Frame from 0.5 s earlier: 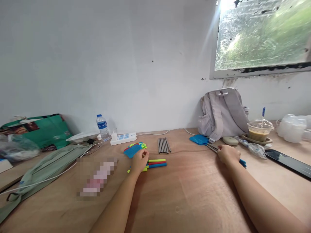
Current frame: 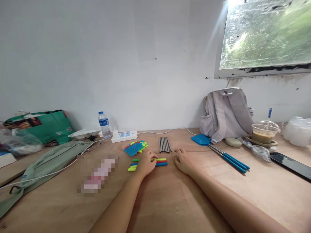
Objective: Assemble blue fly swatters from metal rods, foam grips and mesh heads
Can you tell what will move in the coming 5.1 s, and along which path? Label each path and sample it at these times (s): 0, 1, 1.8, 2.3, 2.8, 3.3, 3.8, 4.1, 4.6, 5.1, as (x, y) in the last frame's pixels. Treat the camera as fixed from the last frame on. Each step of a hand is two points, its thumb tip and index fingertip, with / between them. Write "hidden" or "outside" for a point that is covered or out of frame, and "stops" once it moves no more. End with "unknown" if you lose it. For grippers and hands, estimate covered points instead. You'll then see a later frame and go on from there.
blue foam grip: (161, 164) (162, 166) (164, 165) (166, 159) (165, 159) (175, 168) (184, 173) (184, 164) (179, 160) (179, 161)
metal rod: (169, 144) (176, 148) (182, 155) (187, 154) (191, 159) (194, 162) (187, 145) (191, 142) (182, 141) (179, 144)
yellow foam grip: (133, 170) (133, 170) (133, 170) (133, 170) (133, 170) (133, 170) (134, 184) (135, 182) (142, 171) (143, 172)
left hand: (154, 160)/(158, 160) (157, 172)/(165, 167) (166, 167)/(170, 166) (166, 160)/(170, 160) (166, 162)/(168, 160) (177, 169)/(180, 168) (138, 186)/(142, 177) (137, 189)/(140, 184) (137, 174)/(142, 169) (140, 174)/(142, 168)
right hand: (178, 159)/(174, 152) (181, 152)/(181, 153) (175, 160)/(176, 159) (176, 156)/(178, 156) (174, 157)/(180, 160) (175, 155)/(170, 161) (184, 147)/(183, 155) (189, 147)/(186, 148) (180, 149)/(179, 152) (178, 151)/(177, 153)

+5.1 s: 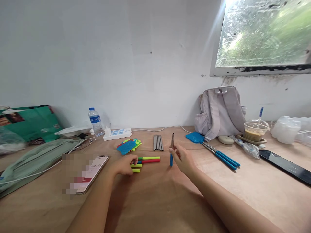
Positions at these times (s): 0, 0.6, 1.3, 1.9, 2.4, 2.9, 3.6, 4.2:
blue foam grip: (172, 159) (172, 159) (171, 159) (185, 159) (199, 159) (206, 154) (207, 161) (206, 163)
metal rod: (173, 142) (172, 142) (171, 141) (182, 147) (174, 152) (179, 153) (178, 158) (178, 161)
blue mesh swatter head: (127, 148) (128, 146) (127, 146) (142, 148) (150, 153) (150, 154) (149, 158) (151, 160)
yellow foam grip: (134, 171) (123, 170) stops
left hand: (132, 173)/(134, 166) (123, 150)/(125, 144) (122, 151)/(126, 145) (137, 143)/(136, 142) (146, 145)/(146, 144) (150, 148)/(148, 145) (153, 155)/(153, 151) (156, 158)/(157, 154)
right hand: (171, 150)/(170, 151) (171, 150)/(170, 152) (170, 151)/(168, 150) (181, 148)/(177, 140) (172, 154)/(166, 149) (173, 155)/(168, 154) (171, 165)/(171, 154) (173, 166)/(171, 159)

